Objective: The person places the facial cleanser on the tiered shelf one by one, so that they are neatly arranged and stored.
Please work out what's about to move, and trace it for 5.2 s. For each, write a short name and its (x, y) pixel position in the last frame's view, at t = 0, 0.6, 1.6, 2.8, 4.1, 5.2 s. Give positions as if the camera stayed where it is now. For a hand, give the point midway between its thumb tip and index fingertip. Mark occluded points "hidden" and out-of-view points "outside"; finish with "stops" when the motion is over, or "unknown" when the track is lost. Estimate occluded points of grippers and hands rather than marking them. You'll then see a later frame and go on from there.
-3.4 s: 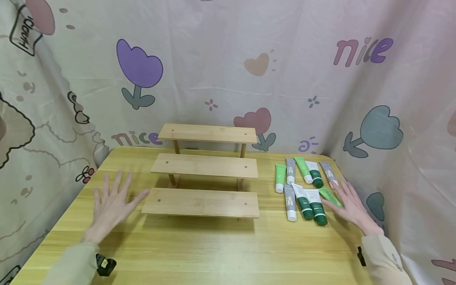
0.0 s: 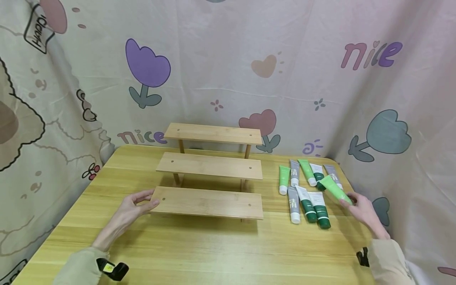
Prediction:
light green cleanser tube: (336, 190) (319, 176) (285, 155) (240, 132) (204, 115) (194, 112)
right hand: (342, 198) (321, 183) (283, 162) (235, 137) (197, 119) (188, 117)

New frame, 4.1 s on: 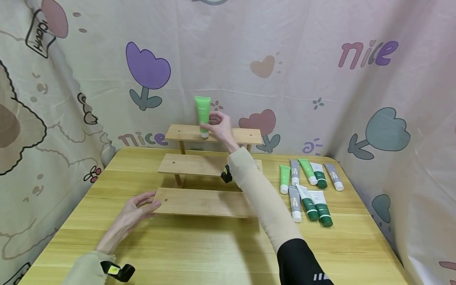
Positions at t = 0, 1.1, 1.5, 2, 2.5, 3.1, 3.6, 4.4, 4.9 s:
light green cleanser tube: (204, 116) (194, 113) stops
right hand: (197, 120) (188, 118) (188, 118) (201, 127) (234, 157) (277, 183) (304, 195) (319, 206) (321, 208)

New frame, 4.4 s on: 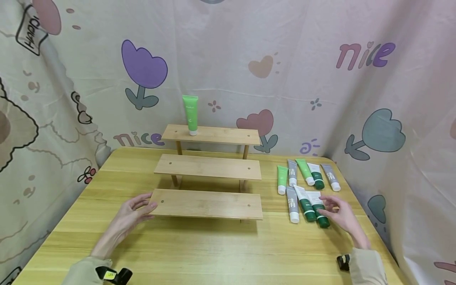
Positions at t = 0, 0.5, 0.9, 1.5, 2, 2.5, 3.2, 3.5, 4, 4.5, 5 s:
white and dark green cleanser tube: (318, 209) (320, 210) (321, 210) (321, 209) (322, 209) (323, 202) (318, 189) (316, 183) (307, 173) (295, 163) (283, 155)
right hand: (317, 207) (319, 209) (321, 209) (321, 210) (323, 210) (324, 206) (318, 195) (315, 189) (305, 177) (293, 167) (279, 159)

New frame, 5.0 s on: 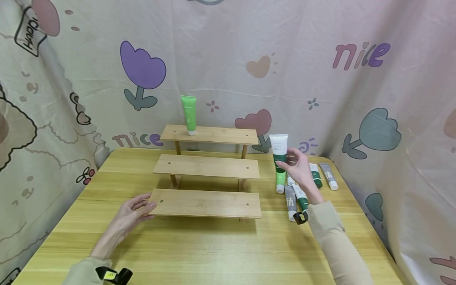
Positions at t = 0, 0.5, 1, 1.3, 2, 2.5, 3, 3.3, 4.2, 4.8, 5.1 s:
white and dark green cleanser tube: (280, 153) (267, 143) (253, 133) (244, 128) (232, 119) (224, 117) (219, 117) stops
right hand: (277, 158) (264, 148) (249, 139) (240, 132) (227, 123) (219, 120) (214, 121) (213, 121) (211, 120) (215, 122) (228, 134)

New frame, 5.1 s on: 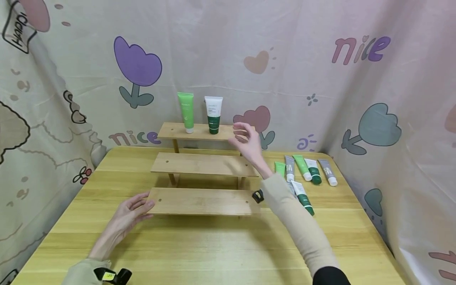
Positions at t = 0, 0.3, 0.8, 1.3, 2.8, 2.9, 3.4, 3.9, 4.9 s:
white and dark green cleanser tube: (304, 199) (304, 199) (304, 199) (304, 199) (310, 202) (311, 202) (314, 203) (314, 203) (312, 191)
right hand: (227, 132) (249, 152) (291, 183) (304, 195) (307, 201) (309, 201) (312, 202) (312, 203) (311, 196)

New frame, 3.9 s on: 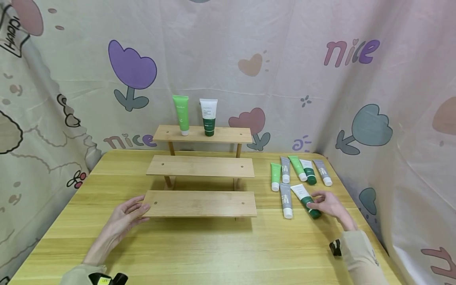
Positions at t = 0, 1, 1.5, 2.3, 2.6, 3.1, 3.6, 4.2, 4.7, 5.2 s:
white and dark green cleanser tube: (306, 201) (304, 190) (299, 181) (284, 158) (277, 150) (265, 138) (254, 129) (246, 123) (241, 121) (237, 120)
right hand: (307, 203) (306, 196) (301, 188) (283, 164) (275, 157) (262, 144) (251, 135) (241, 128) (236, 125) (232, 123)

